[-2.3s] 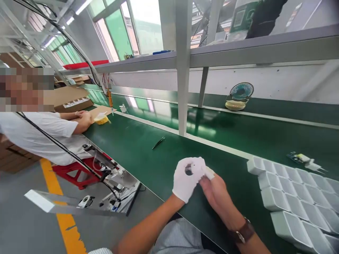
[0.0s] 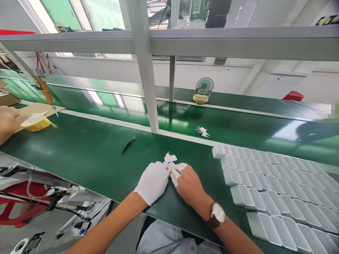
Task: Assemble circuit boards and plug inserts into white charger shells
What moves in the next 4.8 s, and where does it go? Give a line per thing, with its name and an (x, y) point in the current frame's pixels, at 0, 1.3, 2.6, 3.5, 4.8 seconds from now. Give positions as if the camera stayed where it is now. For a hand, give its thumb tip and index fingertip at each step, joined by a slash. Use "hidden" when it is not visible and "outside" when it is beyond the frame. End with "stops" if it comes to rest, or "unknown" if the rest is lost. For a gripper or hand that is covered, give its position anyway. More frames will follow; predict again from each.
white charger shell with plug insert: (171, 164) (174, 171) (172, 172) (174, 162) (180, 173)
left hand: (167, 172)/(169, 173) (178, 160)/(178, 159) unknown
right hand: (179, 177)/(179, 186) (180, 186)/(180, 179) (178, 182)/(179, 181) (181, 173)/(178, 162) (182, 173)/(176, 170)

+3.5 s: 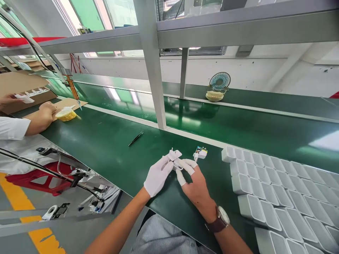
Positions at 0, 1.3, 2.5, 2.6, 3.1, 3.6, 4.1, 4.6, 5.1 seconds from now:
white charger shell with plug insert: (175, 160) (179, 172) (183, 173) (184, 173) (185, 172) (178, 168) (171, 167) stops
left hand: (173, 164)/(175, 154) (182, 178)/(176, 158) (175, 162)/(174, 154) (176, 163)/(175, 155) (177, 163)/(177, 155) (172, 167)/(170, 158) (163, 175)/(168, 176) (166, 182)/(177, 174) (169, 179)/(175, 172)
right hand: (181, 171)/(179, 160) (181, 171)/(175, 168) (182, 173)/(175, 173) (183, 172)/(175, 173) (184, 172)/(175, 173) (182, 172)/(178, 163) (177, 179)/(173, 174) (178, 182)/(173, 178) (176, 185)/(171, 179)

